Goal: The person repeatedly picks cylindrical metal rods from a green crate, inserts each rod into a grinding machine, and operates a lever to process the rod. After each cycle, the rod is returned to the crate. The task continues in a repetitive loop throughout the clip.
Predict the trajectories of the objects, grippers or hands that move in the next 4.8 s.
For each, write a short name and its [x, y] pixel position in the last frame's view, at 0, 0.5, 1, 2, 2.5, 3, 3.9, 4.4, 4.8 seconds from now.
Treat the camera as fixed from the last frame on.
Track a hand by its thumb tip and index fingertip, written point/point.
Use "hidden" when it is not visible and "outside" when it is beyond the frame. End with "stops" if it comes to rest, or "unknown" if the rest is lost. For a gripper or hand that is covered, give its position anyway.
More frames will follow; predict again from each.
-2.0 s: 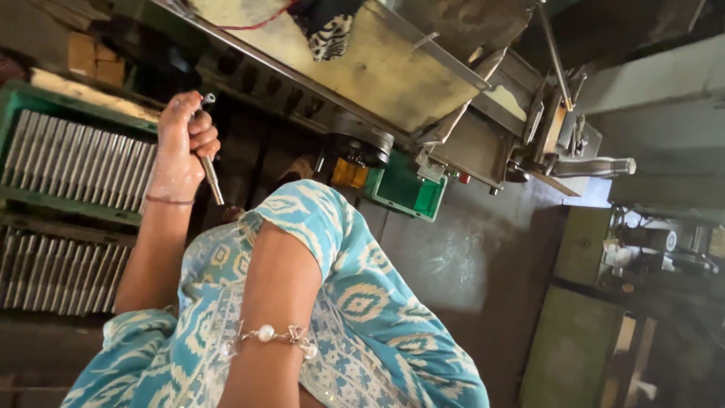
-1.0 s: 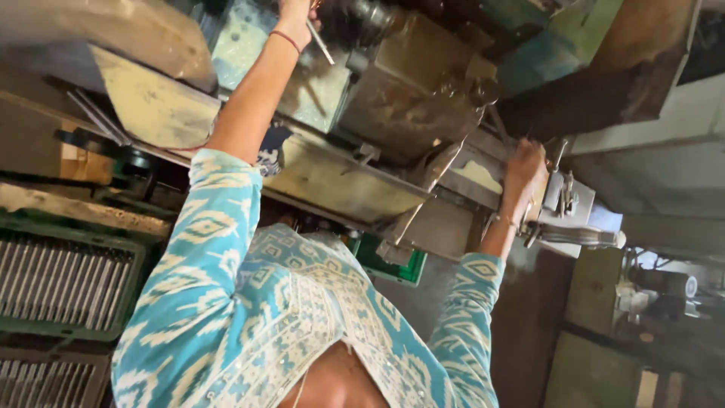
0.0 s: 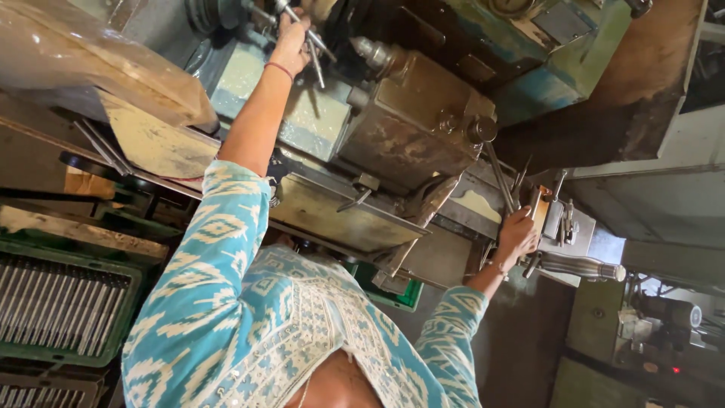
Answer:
steel rod: [312, 54] [334, 35] [318, 36] hidden hidden [330, 33] [330, 33] hidden hidden
steel rod: [315, 37] [345, 36] [330, 42] hidden hidden [313, 60] [30, 294] outside outside
metal ring clamp with screw: hidden hidden hidden hidden hidden hidden [30, 290] outside outside
small metal socket key: hidden hidden hidden hidden hidden hidden [99, 288] [22, 338] outside
right hand: [532, 199]/[519, 219] [543, 194]/[525, 214] [545, 192]/[526, 213] [525, 200]/[517, 219] [530, 208]/[525, 217] [410, 302]/[391, 299] [90, 282]/[92, 289] outside/[9, 336] outside

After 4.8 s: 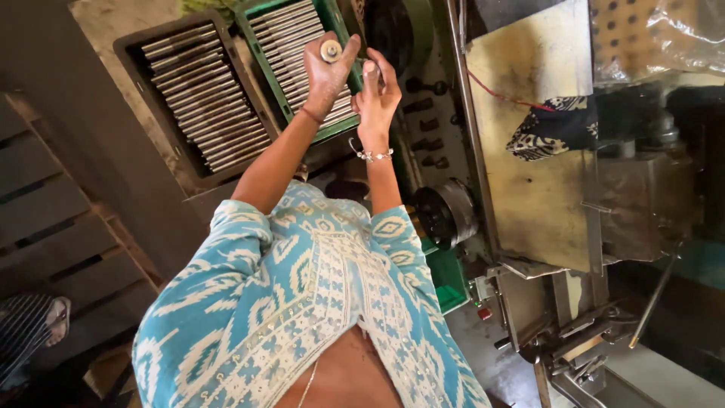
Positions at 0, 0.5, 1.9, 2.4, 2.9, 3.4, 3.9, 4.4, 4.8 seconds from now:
steel rod: [330, 53] [342, 91] hidden hidden hidden hidden hidden hidden hidden
steel rod: hidden hidden [183, 64] [245, 80] [378, 130] [374, 148] [382, 140] [370, 168] [380, 179]
metal ring clamp with screw: [332, 51] [400, 24] [416, 148] [400, 131] [405, 122] [404, 128] [401, 136] [402, 151] [411, 164]
small metal socket key: [372, 68] [428, 64] [432, 176] [419, 156] [424, 152] [423, 170] [421, 162] [419, 181] [426, 198]
left hand: [362, 30]/[341, 58] [362, 84]/[355, 76] [167, 62]/[150, 50] [243, 41]/[250, 56] [400, 134]/[413, 109] [407, 145]/[412, 131] [413, 158]/[413, 137] [421, 172]/[413, 161] [430, 187]/[423, 176]
right hand: [371, 56]/[366, 44] [421, 50]/[423, 41] [427, 165]/[429, 161] [417, 150]/[417, 144] [422, 148]/[422, 140] [422, 163]/[424, 155] [435, 163]/[407, 167] [420, 182]/[426, 175] [430, 202]/[433, 188]

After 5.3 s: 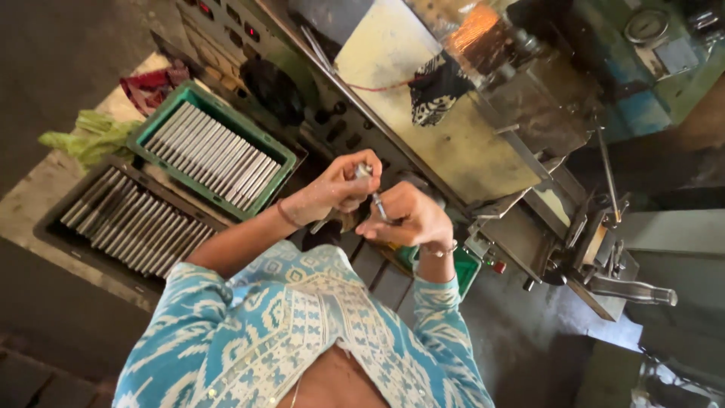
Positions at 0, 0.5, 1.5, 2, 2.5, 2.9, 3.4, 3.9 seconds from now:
steel rod: hidden hidden hidden hidden hidden hidden [486, 22] [500, 31]
steel rod: [338, 201] [328, 208] [396, 101] [468, 51] [463, 53] [460, 54] [469, 46] [493, 28]
metal ring clamp with screw: [362, 171] [355, 176] [405, 97] [467, 16] hidden hidden hidden hidden
long steel machine lever: [608, 173] [608, 173] [608, 173] [594, 181] [594, 182] [596, 182] [595, 180] [603, 177]
left hand: [373, 183]/[370, 182] [370, 180]/[361, 183] [413, 113]/[408, 110] [494, 6]/[473, 5] outside/[476, 2] [484, 4]/[473, 2] [491, 3]/outside outside
right hand: [372, 228]/[389, 229] [370, 211]/[397, 220] [533, 178]/[532, 179] [620, 199]/[610, 216] [626, 208]/[602, 226] [626, 210]/[602, 229] [617, 215]/[593, 232] [629, 213]/[606, 228]

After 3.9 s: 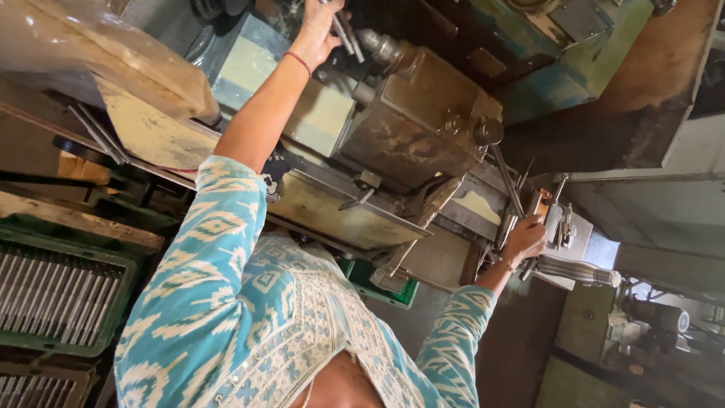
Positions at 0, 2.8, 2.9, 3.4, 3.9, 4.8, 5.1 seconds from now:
steel rod: [346, 31] [324, 33] [301, 22] [119, 203] [59, 233] outside [9, 272]
metal ring clamp with screw: hidden hidden hidden outside [66, 221] [4, 264] [9, 230]
small metal socket key: hidden hidden hidden hidden [95, 229] [26, 272] [27, 255]
long steel machine lever: [507, 180] [503, 196] stops
left hand: outside outside [322, 25]/[326, 35] [166, 178]/[139, 179] [70, 203]/[75, 235] outside/[2, 274] [6, 255]/[5, 244]
right hand: [548, 205]/[528, 222] [400, 279]/[391, 277] [391, 281]/[385, 279] [348, 240]/[349, 228] [87, 214]/[91, 228] [1, 278]/outside outside

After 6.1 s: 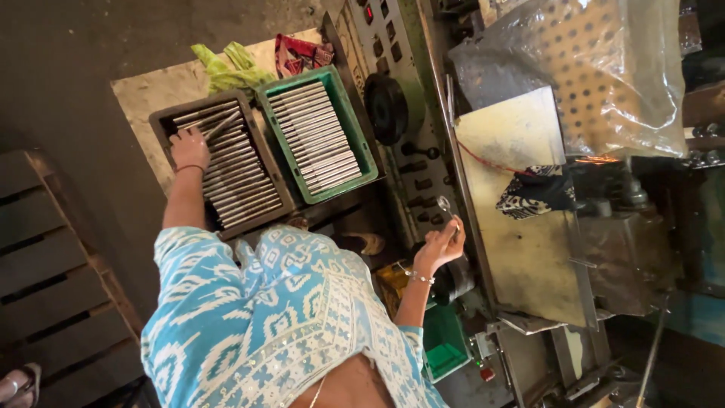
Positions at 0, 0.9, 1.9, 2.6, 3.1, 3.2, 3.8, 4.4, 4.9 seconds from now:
steel rod: [217, 128] [374, 179] [359, 196] [370, 218] [372, 227] [372, 233] [372, 230] [381, 152] [581, 184]
metal ring clamp with screw: [444, 204] [397, 169] [390, 176] [389, 206] [403, 208] [402, 212] [403, 207] [393, 152] [571, 165]
small metal socket key: [455, 227] [419, 191] [407, 209] [409, 235] [414, 255] [417, 260] [419, 245] [518, 305] hidden
left hand: [203, 125]/[194, 117] [393, 180]/[401, 161] [404, 188]/[394, 187] [412, 229]/[402, 217] [416, 233]/[410, 224] [421, 238]/[412, 230] [417, 227]/[409, 225] [393, 164]/[391, 147] [620, 173]/[613, 174]
right hand: [455, 221]/[452, 215] [417, 186]/[415, 180] [408, 201]/[410, 204] [407, 233]/[409, 232] [400, 255]/[407, 274] [402, 265]/[417, 285] [410, 245]/[411, 266] [516, 290]/[508, 304] [658, 387]/[643, 389]

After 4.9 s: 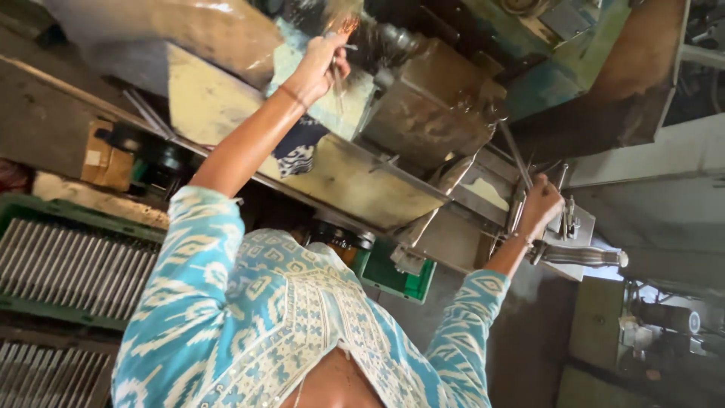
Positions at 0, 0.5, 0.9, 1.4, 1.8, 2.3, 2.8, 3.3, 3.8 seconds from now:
steel rod: hidden hidden hidden hidden hidden [355, 11] [364, 33] [361, 21] [359, 25]
steel rod: [336, 68] [349, 46] [345, 48] [344, 49] [342, 49] [346, 45] [356, 27] [352, 17] [352, 23]
metal ring clamp with screw: [338, 43] hidden hidden hidden hidden hidden outside outside outside
left hand: [353, 27]/[350, 34] outside outside outside outside outside outside outside outside
right hand: [544, 169]/[538, 178] [552, 178]/[533, 197] [557, 182]/[540, 200] [558, 183]/[538, 202] [558, 184]/[538, 201] [550, 190]/[535, 204] [560, 185]/[538, 199] stops

